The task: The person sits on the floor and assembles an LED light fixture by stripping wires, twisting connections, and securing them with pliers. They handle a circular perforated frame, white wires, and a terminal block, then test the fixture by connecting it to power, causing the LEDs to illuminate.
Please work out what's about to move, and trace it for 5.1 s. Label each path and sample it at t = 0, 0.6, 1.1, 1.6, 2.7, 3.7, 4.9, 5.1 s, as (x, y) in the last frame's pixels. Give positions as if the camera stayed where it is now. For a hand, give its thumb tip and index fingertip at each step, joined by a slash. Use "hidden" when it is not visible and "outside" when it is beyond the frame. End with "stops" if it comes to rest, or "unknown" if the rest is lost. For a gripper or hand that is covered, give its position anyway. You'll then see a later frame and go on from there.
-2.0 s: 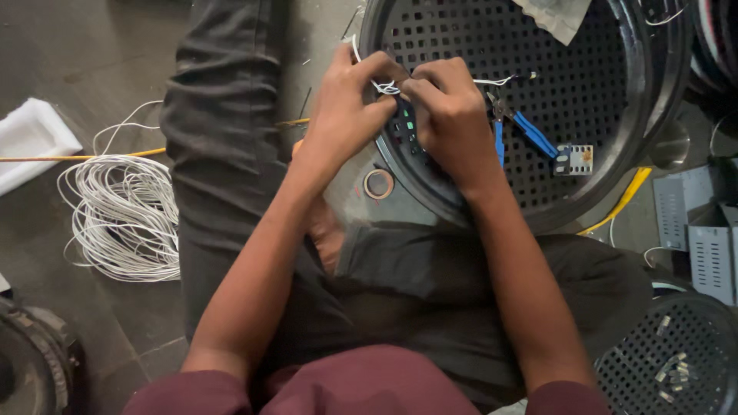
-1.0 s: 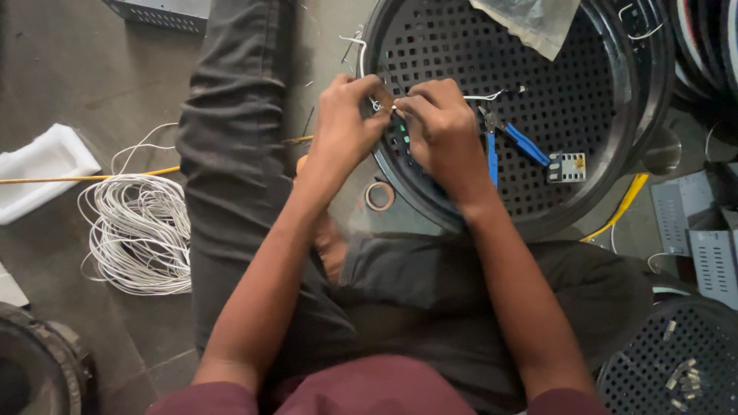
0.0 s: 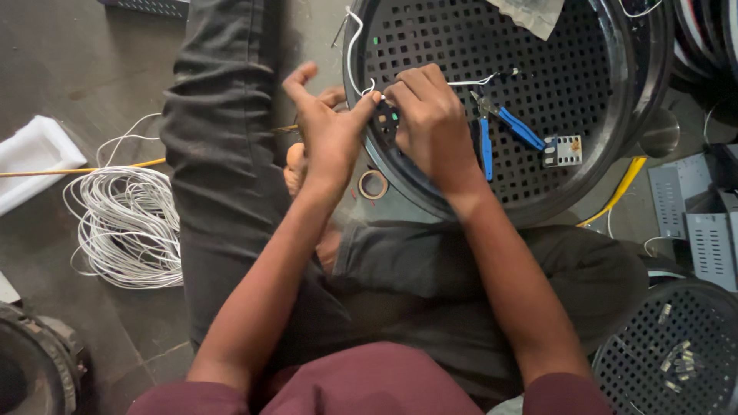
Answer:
left hand: (371, 97)/(320, 67) (376, 92)/(366, 101) (370, 89)/(365, 94) (373, 94)/(364, 100) (374, 93)/(363, 103) (371, 94)/(369, 97) (353, 83)/(339, 84) (358, 81)/(349, 89)
right hand: (403, 107)/(393, 94) (430, 81)/(429, 56) (447, 66)/(443, 53) (413, 68)/(410, 59) (423, 110)/(421, 105) (397, 117)/(394, 114) stops

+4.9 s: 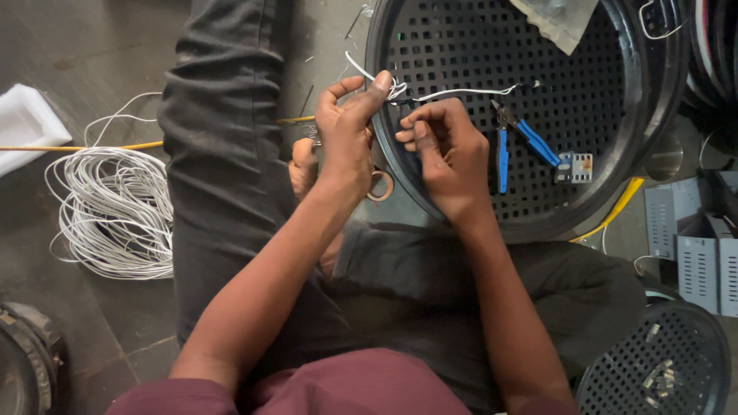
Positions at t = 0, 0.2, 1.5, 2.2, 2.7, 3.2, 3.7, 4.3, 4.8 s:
short white wire: (402, 97) (404, 99) (406, 98) (467, 95) (396, 92) stops
left hand: (378, 82)/(359, 81) (383, 81)/(369, 87) (403, 66)/(390, 45) (398, 78)/(393, 69) (394, 98)/(395, 86) (397, 96)/(401, 87) stops
right hand: (418, 121)/(415, 117) (417, 125)/(416, 121) (414, 121)/(411, 111) (412, 117)/(408, 111) (412, 108)/(410, 101) (416, 100)/(429, 86) stops

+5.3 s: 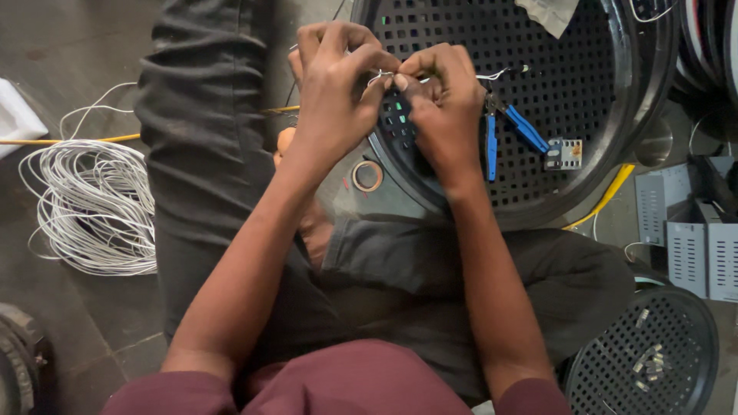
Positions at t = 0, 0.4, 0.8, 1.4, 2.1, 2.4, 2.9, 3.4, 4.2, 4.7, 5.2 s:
short white wire: (385, 76) (390, 86) (400, 83) (393, 82) (386, 89) (388, 86) (390, 87) (395, 87) stops
blue-handled cutting pliers: (503, 122) (503, 122) (503, 122) (503, 122) (503, 122) (503, 122) (503, 122) (503, 122) (471, 147) (438, 141) (415, 133)
left hand: (385, 82)/(393, 69) (389, 95)/(388, 83) (379, 96)/(381, 82) (383, 100)/(382, 73) (377, 72)/(368, 90) (375, 75)/(369, 85) (374, 69)/(368, 88) (378, 69)/(367, 95) (390, 78)/(385, 67) (384, 67)/(377, 65) (387, 71)/(385, 66)
right hand: (404, 78)/(411, 73) (409, 73)/(416, 71) (413, 71)/(421, 66) (414, 72)/(427, 68) (401, 101)/(399, 91) (401, 77)/(404, 75) (403, 92)/(406, 87) (421, 68)/(428, 57) (469, 165)/(510, 129) (477, 123)/(434, 127) (449, 108)/(403, 126)

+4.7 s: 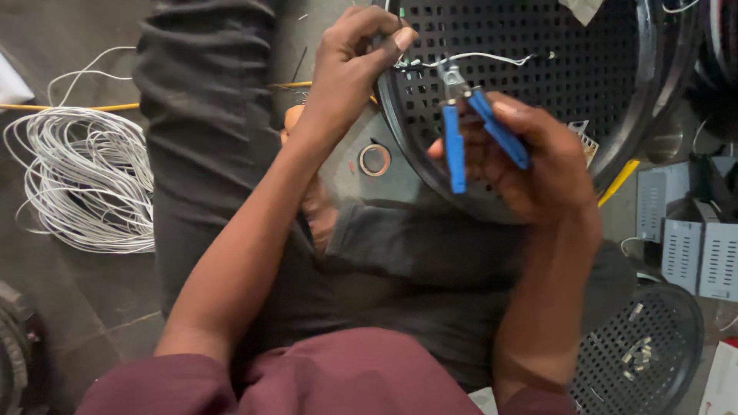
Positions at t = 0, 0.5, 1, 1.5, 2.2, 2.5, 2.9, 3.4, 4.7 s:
blue-handled cutting pliers: (470, 120) (442, 111) (442, 110) (438, 107) (441, 105) (439, 104) (439, 103) (432, 100) (492, 122)
left hand: (410, 38)/(402, 36) (414, 43)/(411, 38) (412, 42)/(410, 38) (412, 40)/(410, 40) (411, 42)/(405, 39) (410, 42)/(404, 38) (412, 38)/(405, 36) (413, 40)/(406, 36) (385, 128)/(372, 114)
right hand: (508, 104)/(458, 107) (474, 89)/(424, 105) (473, 85)/(425, 104) (468, 84)/(420, 100) (463, 85)/(413, 95) (465, 84)/(413, 93) (462, 80)/(407, 94) (463, 75)/(427, 91) (476, 160)/(510, 99)

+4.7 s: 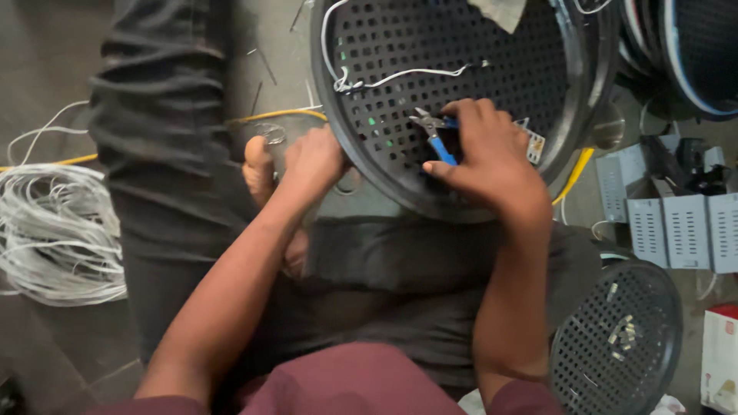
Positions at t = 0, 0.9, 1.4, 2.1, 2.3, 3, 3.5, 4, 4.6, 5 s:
round black perforated frame: (452, 74) (452, 78) (452, 78) (442, 83) (447, 87) (443, 81) (443, 83) (449, 81) (438, 78) (437, 77)
blue-handled cutting pliers: (439, 134) (436, 150) stops
clear plastic bag: (499, 12) (499, 12) outside (454, 6) (500, 30) stops
left hand: (346, 150)/(333, 140) (303, 86)/(294, 90) (304, 83)/(294, 90) (315, 86)/(307, 96) (326, 86)/(315, 94) (325, 80)/(326, 72) (325, 76)/(330, 75) (338, 89)/(368, 86) (327, 75)/(383, 83) (321, 73)/(376, 77)
right hand: (429, 171)/(451, 111) outside outside outside unknown

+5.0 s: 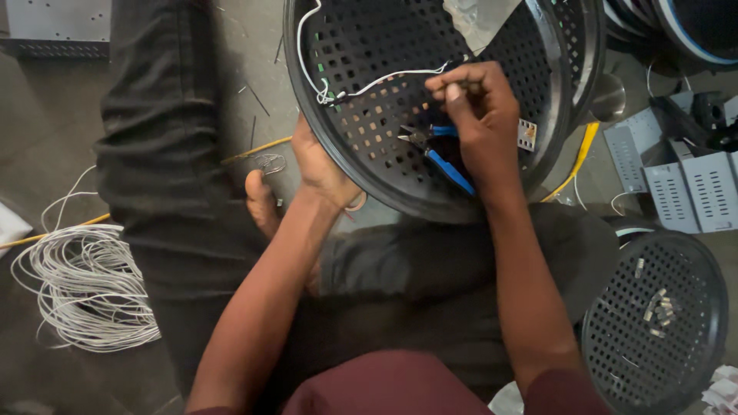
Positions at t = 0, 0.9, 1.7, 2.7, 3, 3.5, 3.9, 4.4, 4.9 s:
right hand: (452, 87)/(448, 80) (447, 98)/(441, 92) (459, 91)/(455, 87) (465, 82)/(460, 73) (467, 79)/(464, 70) (445, 95)/(439, 87) (441, 96)/(435, 88) (446, 92)/(438, 87) (438, 99)/(431, 98)

